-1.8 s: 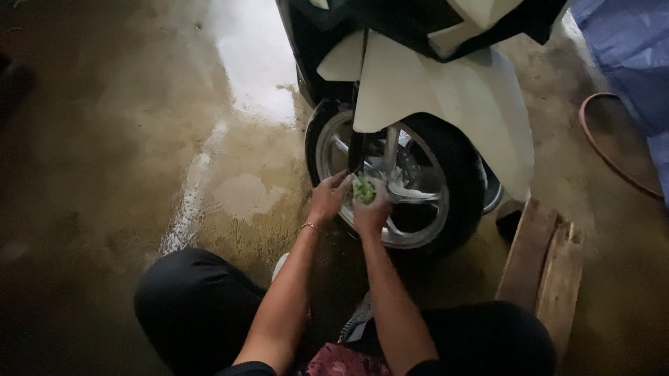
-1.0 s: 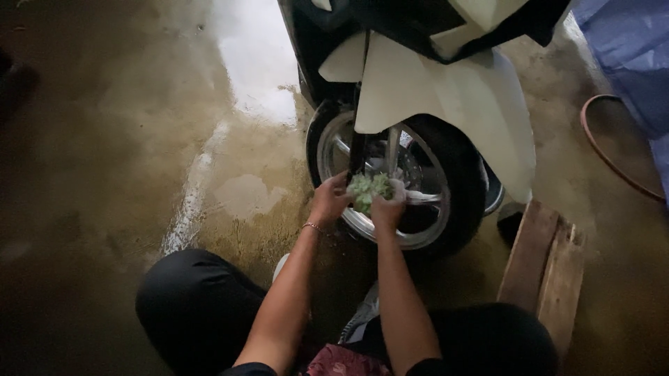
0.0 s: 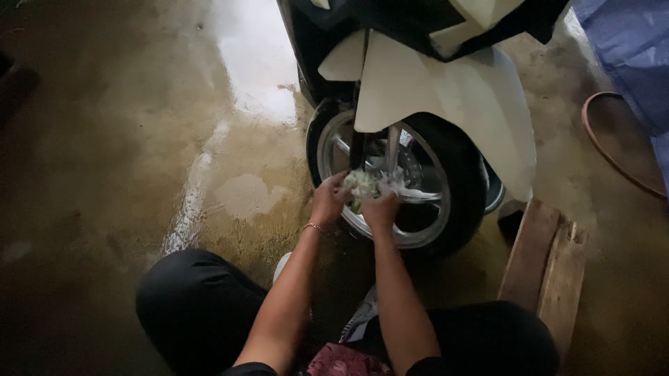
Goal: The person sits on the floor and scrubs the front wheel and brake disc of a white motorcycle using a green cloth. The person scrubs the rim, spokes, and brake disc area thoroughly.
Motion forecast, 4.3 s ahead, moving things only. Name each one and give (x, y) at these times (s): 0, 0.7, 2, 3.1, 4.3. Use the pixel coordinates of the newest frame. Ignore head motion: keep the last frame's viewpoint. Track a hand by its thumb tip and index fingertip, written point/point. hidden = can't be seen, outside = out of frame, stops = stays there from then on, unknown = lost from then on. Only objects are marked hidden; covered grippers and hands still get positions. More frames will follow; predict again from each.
right hand: (369, 194)/(377, 179) (383, 180)/(395, 186) (366, 189)/(376, 188) (371, 190)/(377, 172) (372, 195)/(372, 188)

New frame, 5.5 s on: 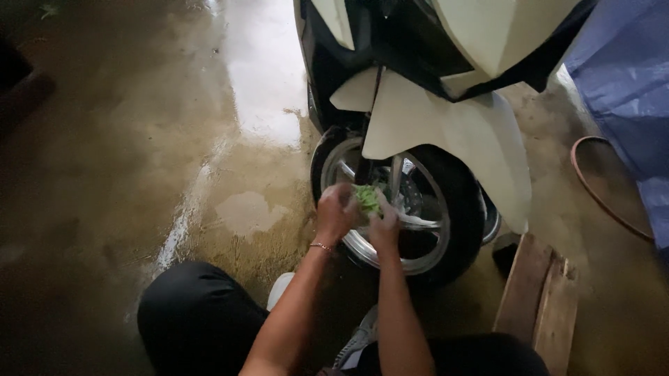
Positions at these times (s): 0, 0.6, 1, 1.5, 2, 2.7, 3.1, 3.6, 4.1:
green cleaning cloth: (367, 200) (372, 187) (363, 192) (364, 196) (359, 206) (364, 216) (365, 213) stops
left hand: (355, 198)/(351, 189) (365, 200)/(355, 171) (359, 204)/(356, 194) (354, 201)/(351, 171) (352, 211)/(341, 206) (353, 220)/(348, 211) (356, 224)/(357, 208) (359, 218)/(349, 205) (358, 225)/(350, 206)
right hand: (369, 212)/(377, 190) (367, 201)/(381, 186) (365, 206)/(375, 191) (360, 205)/(362, 201) (365, 222)/(365, 225) (365, 223)/(364, 224) (363, 220)/(367, 210) (364, 223)/(373, 197) (376, 216)/(378, 200)

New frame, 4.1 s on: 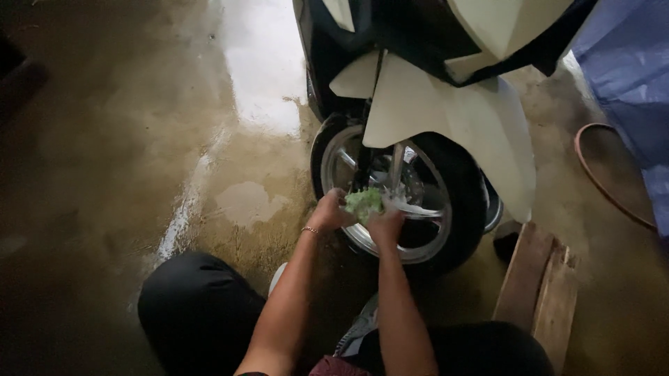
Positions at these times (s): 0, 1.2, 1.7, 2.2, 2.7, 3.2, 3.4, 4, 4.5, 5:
left hand: (357, 217)/(349, 199) (350, 216)/(343, 197) (356, 216)/(346, 195) (354, 204)/(347, 193) (346, 204)/(343, 202) (352, 200)/(345, 202) (348, 202)/(340, 207) (349, 202)/(338, 192) (347, 203)/(348, 202) (347, 209)/(340, 205)
right hand: (375, 208)/(377, 191) (368, 212)/(370, 198) (361, 208)/(370, 191) (375, 211)/(383, 195) (362, 198)/(373, 176) (375, 204)/(377, 215) (372, 206)/(376, 215) (369, 207)/(375, 197) (367, 206)/(374, 196) (368, 200)/(378, 183)

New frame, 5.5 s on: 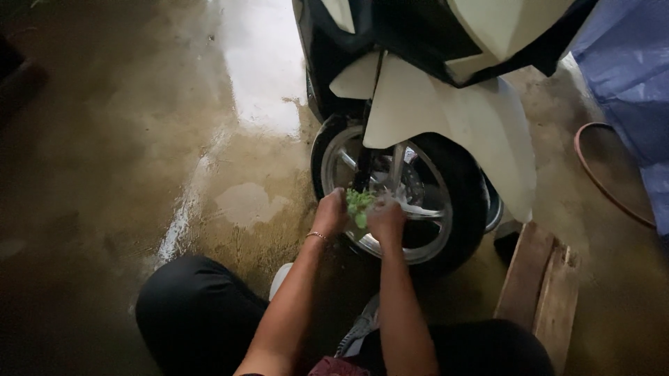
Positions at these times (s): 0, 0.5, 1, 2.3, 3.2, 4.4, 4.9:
green cleaning cloth: (360, 205) (358, 207) (362, 207) (364, 220) (380, 220) (367, 217) (414, 209)
right hand: (377, 207)/(372, 212) (366, 216)/(372, 202) (368, 216)/(365, 203) (373, 229)/(369, 221) (371, 203)/(373, 201) (370, 201)/(366, 204) (414, 204)/(427, 201)

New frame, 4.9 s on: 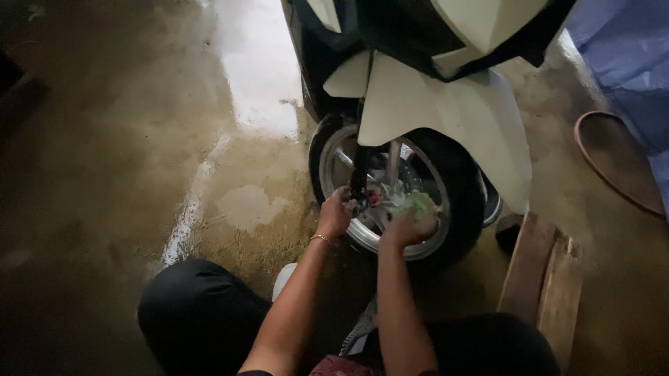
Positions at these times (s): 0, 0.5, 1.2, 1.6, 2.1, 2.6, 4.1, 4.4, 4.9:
green cleaning cloth: (414, 207) (391, 208) (404, 216) (379, 216) (396, 212) (383, 217) (389, 180) (392, 188) (388, 163)
left hand: (354, 202)/(348, 190) (353, 202)/(349, 190) (355, 202)/(349, 191) (354, 202)/(349, 190) (353, 202)/(347, 191) (352, 201)/(347, 189) (357, 166)/(349, 150) (360, 165)/(352, 148) (341, 167)/(341, 162)
right hand: (414, 202)/(427, 199) (399, 208)/(407, 205) (396, 218)/(422, 221) (389, 219)/(399, 217) (418, 212)/(413, 200) (400, 216)/(393, 207) (390, 199)/(388, 201) (405, 201)/(404, 183) (380, 183)/(383, 173)

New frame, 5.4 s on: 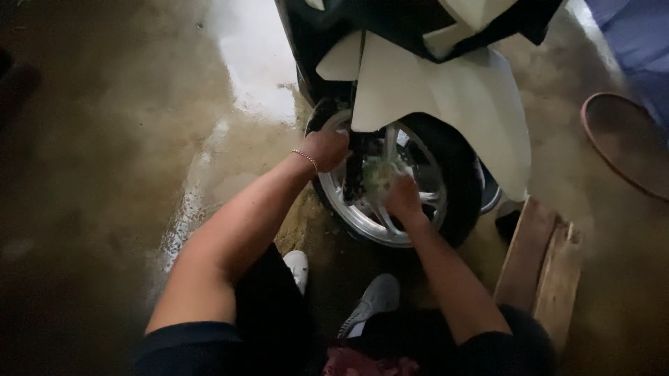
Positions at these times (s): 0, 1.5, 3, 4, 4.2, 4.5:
green cleaning cloth: (380, 174) (387, 185) (365, 185) (364, 190) (360, 192) (354, 184)
left hand: (339, 153)/(337, 146) (371, 198)/(367, 201) (349, 190)/(350, 186) (351, 183)/(350, 180) (348, 181)/(340, 177) (346, 183)/(333, 183)
right hand: (382, 183)/(389, 171) (384, 198)/(382, 186) (366, 194)/(368, 178) (381, 187)/(371, 168) (378, 194)/(373, 175) (374, 192)/(372, 180)

